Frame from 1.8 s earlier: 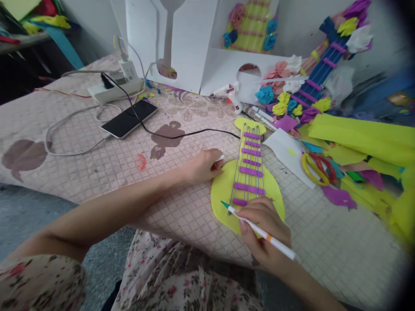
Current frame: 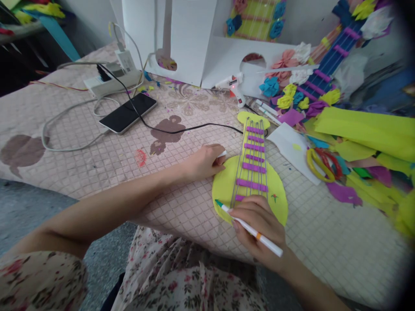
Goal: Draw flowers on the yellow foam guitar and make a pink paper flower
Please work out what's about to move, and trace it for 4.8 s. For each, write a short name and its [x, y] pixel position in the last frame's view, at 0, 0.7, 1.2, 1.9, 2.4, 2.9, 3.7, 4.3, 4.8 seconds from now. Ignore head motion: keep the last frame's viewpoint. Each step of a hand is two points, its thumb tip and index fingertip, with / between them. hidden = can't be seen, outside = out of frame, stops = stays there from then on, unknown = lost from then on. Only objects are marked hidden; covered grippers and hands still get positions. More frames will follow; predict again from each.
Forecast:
white marker with green tip and orange band: [249, 227] [253, 228] [251, 228] [257, 228] [252, 224] [266, 222] [277, 168] [285, 155] [276, 165]
white cap of the green marker: [222, 154] [222, 154] [222, 154] [222, 154] [222, 154] [222, 154] [221, 148] [233, 161] [236, 165]
left hand: [221, 167]/[218, 165] [222, 167]/[218, 165] [221, 167]/[218, 165] [221, 167]/[218, 165] [221, 167]/[218, 165] [221, 167]/[219, 166] [232, 157]/[218, 161] [239, 165]/[236, 168] [241, 167]/[234, 174]
right hand: [238, 224]/[229, 216] [242, 222]/[235, 216] [239, 223]/[232, 216] [243, 222]/[238, 215] [239, 220]/[231, 213] [249, 218]/[242, 211] [275, 163]/[267, 162] [274, 157]/[268, 154] [260, 167]/[256, 165]

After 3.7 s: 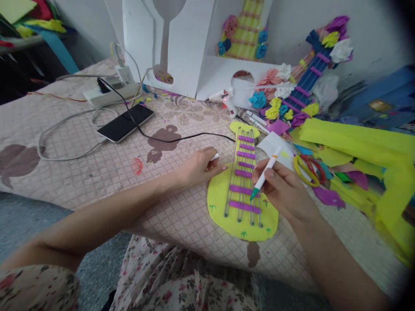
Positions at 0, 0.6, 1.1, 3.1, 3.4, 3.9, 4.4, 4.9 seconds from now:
white marker with green tip and orange band: [265, 175] [271, 163] [264, 172] [220, 135] [219, 139] [224, 154] [231, 178] [230, 159]
white cap of the green marker: [215, 156] [226, 169] [229, 173] hidden hidden hidden hidden hidden
white marker with pink tip and pink band: hidden hidden hidden [252, 116] [282, 105] [278, 155] [258, 167] [260, 169]
white cap of the pink marker: hidden hidden hidden hidden hidden [248, 148] [228, 167] hidden
left hand: [225, 165]/[212, 168] [231, 173]/[229, 175] [233, 175]/[228, 181] [216, 152]/[220, 152] [215, 152]/[217, 154] [226, 158]/[235, 144] [227, 171]/[228, 168] [240, 173]/[219, 185]
right hand: [262, 170]/[256, 169] [261, 165]/[256, 162] [249, 174]/[246, 172] [254, 117]/[256, 114] [269, 108]/[269, 109] [270, 158]/[263, 151] [249, 163]/[245, 164] [251, 163]/[252, 172]

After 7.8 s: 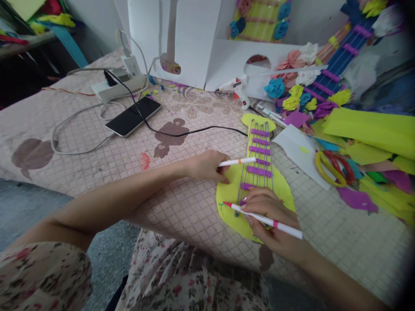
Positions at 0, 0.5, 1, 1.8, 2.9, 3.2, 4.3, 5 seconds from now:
white marker with pink tip and pink band: [263, 219] [262, 218] [262, 219] [264, 220] [263, 220] [261, 219] [279, 217] [358, 238]
right hand: [249, 217]/[240, 212] [248, 217]/[240, 212] [249, 218]/[240, 213] [249, 217]/[243, 213] [249, 217]/[241, 213] [248, 217]/[241, 213] [261, 215]/[255, 210] [325, 228]/[321, 222]

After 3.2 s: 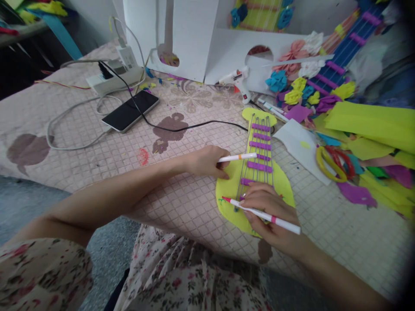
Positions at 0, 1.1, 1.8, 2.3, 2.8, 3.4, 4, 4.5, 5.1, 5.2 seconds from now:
white marker with pink tip and pink band: [261, 214] [280, 212] [358, 233] [330, 263] [325, 260] [320, 262] [313, 258] stops
right hand: [248, 212]/[241, 209] [261, 210]/[255, 205] [325, 223]/[321, 217] [288, 247]/[285, 242] [286, 245]/[283, 241] [283, 244]/[279, 243] stops

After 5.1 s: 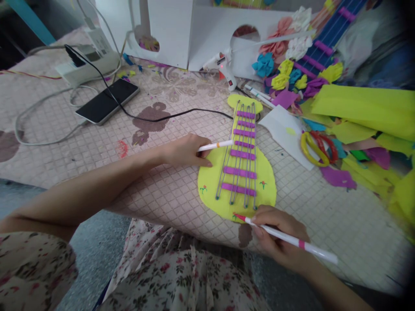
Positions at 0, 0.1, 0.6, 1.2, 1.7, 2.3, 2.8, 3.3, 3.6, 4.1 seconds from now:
white marker with pink tip and pink band: [286, 237] [285, 237] [293, 239] [289, 236] [293, 238] [290, 237] [292, 236] [292, 238] [305, 237] [303, 252]
right hand: [258, 225]/[253, 226] [257, 225]/[252, 225] [261, 226]/[257, 225] [260, 225]/[256, 223] [260, 224]/[257, 225] [259, 224]/[256, 224] [260, 223]/[257, 224] [260, 225]/[258, 226] [268, 225]/[267, 224] [265, 232]/[261, 228]

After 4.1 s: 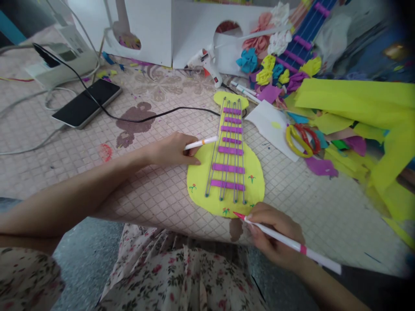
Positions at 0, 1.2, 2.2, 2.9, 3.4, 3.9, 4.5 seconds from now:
white marker with pink tip and pink band: [287, 241] [276, 236] [311, 232] [306, 219] stops
right hand: [253, 225]/[248, 221] [245, 223]/[240, 221] [270, 216]/[269, 208] [270, 212]/[269, 211] [268, 212]/[266, 210] [269, 211]/[267, 210] [270, 211]/[270, 211]

